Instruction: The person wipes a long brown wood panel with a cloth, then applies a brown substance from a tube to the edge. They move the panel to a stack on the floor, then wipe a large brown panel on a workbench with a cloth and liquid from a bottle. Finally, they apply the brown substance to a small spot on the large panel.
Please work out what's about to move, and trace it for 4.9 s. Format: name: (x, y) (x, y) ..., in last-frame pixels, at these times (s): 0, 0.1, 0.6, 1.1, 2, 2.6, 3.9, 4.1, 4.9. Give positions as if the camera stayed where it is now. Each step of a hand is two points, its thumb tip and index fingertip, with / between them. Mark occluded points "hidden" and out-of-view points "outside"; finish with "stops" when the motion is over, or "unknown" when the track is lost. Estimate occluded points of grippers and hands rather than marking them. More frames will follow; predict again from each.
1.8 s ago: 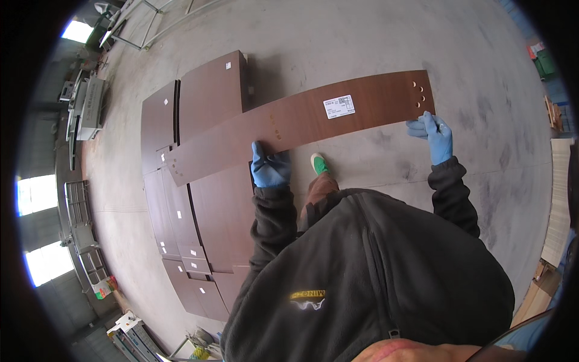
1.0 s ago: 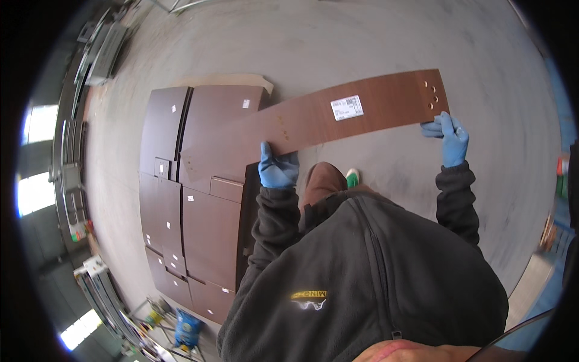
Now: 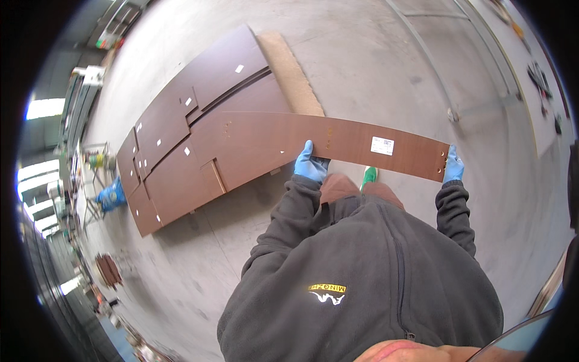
long narrow brown wood panel: (330, 138) (328, 123) (308, 69) (293, 63) (282, 77) (267, 88) (227, 106) stops
left hand: (308, 141)/(314, 137) (309, 127)/(314, 123) (297, 73)/(301, 72) (283, 65)/(286, 66) (278, 81)/(280, 84) (278, 98)/(265, 118) stops
right hand: (453, 143)/(444, 154) (449, 115)/(441, 127) (401, 44)/(400, 57) (361, 30)/(362, 40) (338, 46)/(339, 54) (319, 56)/(323, 61) (266, 81)/(271, 77) stops

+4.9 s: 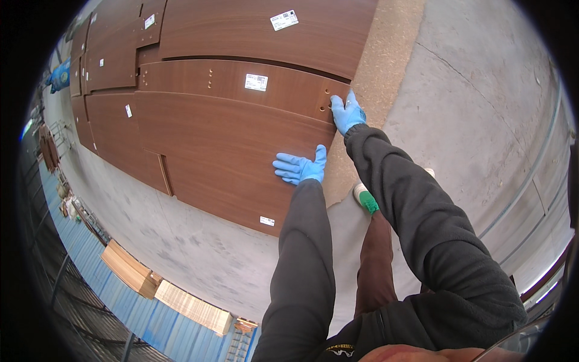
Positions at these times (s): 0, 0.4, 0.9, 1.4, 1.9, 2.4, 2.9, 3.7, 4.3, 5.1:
long narrow brown wood panel: (223, 80) (216, 70) (216, 70) (216, 70) (216, 70) (216, 70) (216, 70) (216, 70) hidden hidden
right hand: (333, 96)/(347, 85) (345, 108)/(358, 101) (468, 213)/(476, 208) (395, 255)/(399, 239) (340, 267)/(353, 258) (264, 275)/(275, 271) (146, 259)/(148, 252) (99, 198)/(101, 192) (59, 190)/(60, 189) unknown

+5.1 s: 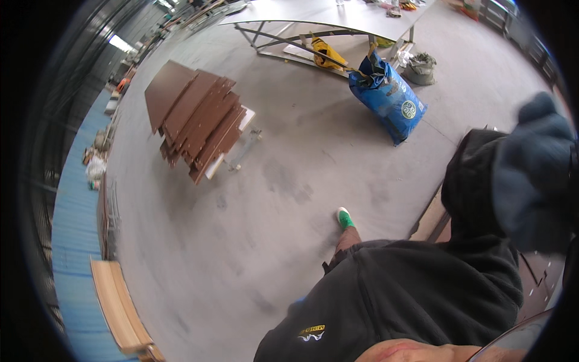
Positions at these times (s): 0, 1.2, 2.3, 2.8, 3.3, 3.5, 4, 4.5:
eyeglasses: hidden outside (414, 1) outside outside stops
left hand: (314, 294)/(313, 295) (291, 70)/(289, 73) (349, 18)/(346, 12) stops
right hand: (517, 216)/(518, 205) outside (424, 16)/(428, 19) (412, 7)/(418, 11) (417, 8)/(417, 13) (391, 4)/(393, 7) (388, 6)/(392, 7) (385, 4)/(388, 4)

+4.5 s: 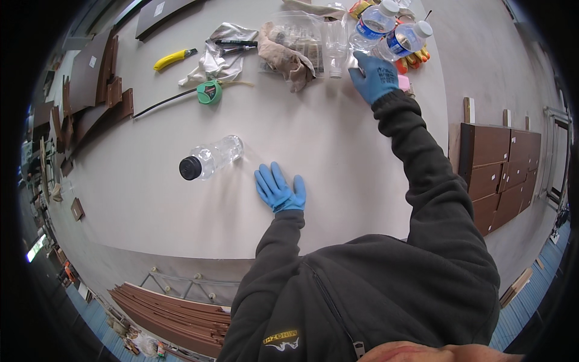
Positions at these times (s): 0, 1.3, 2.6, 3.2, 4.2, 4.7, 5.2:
pink case: (402, 82) (469, 46) hidden outside stops
beige wiping cloth: (404, 120) (404, 120) (404, 120) (399, 97) (398, 97) (384, 104) (284, 115)
clear bottle with black cap: (213, 157) (213, 157) (213, 157) (213, 157) (228, 53) (235, 57) (235, 57)
green tape measure: (209, 92) (209, 92) (209, 92) (209, 92) (209, 92) (207, 78) (221, 68)
left hand: (298, 177)/(274, 164) (297, 178)/(274, 165) (296, 178)/(272, 165) (260, 166)/(221, 177) (248, 66)/(209, 65) (213, 85)/(197, 75) (223, 80)/(219, 68)
right hand: (353, 68)/(356, 58) (451, 57)/(461, 44) (429, 108)/(434, 92) (398, 115)/(405, 100) (397, 116)/(405, 102) (383, 123)/(392, 108) (297, 131)/(294, 113)

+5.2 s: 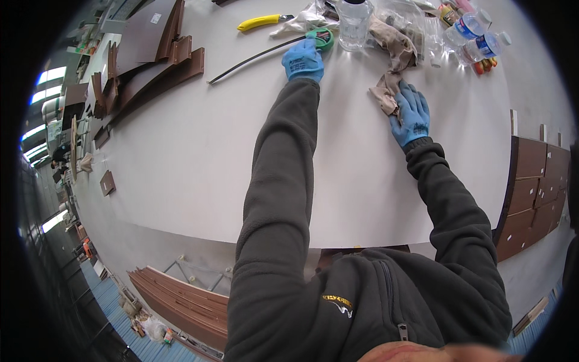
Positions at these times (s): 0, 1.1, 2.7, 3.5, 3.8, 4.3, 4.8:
beige wiping cloth: (387, 93) (258, 77) (485, 250) (257, 95) (170, 242) (203, 96) (140, 194)
green tape measure: (320, 39) (333, 19) stops
thin dark edge strip: (255, 57) hidden (269, 26) stops
left hand: (317, 52)/(314, 40) (262, 255)/(257, 247) (283, 235)/(284, 217) (216, 252)/(214, 243) (180, 261)/(176, 252) (181, 236)/(172, 233) (179, 217)/(172, 227)
right hand: (393, 113)/(396, 93) (276, 73)/(272, 64) (482, 234)/(486, 240) (271, 82)/(280, 78) (177, 239)/(177, 235) (215, 82)/(223, 70) (142, 195)/(145, 191)

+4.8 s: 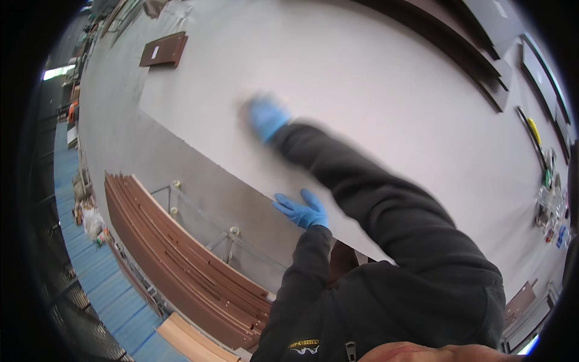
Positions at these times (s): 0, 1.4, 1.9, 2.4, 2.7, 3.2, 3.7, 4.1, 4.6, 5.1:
beige wiping cloth: (249, 110) (224, 51) (173, 81) (147, 101) (152, 94) (131, 124) (136, 89) (140, 104) (123, 96) (138, 113)
left hand: (304, 191)/(277, 195) (228, 204)/(231, 200) (141, 140)/(142, 139) (152, 68)/(153, 74) (156, 56)/(162, 56) (152, 52)/(160, 52) (151, 95)/(164, 92) (151, 110)/(161, 108) (138, 119)/(139, 112) (148, 137)/(149, 115)
right hand: (250, 113)/(255, 110) (254, 57)/(251, 38) (156, 160)/(150, 154) (165, 116)/(162, 108) (178, 112)/(170, 96) (147, 126)/(148, 119) (157, 96)/(161, 88) (156, 116)/(157, 105) (134, 104)/(133, 94) (166, 123)/(173, 115)

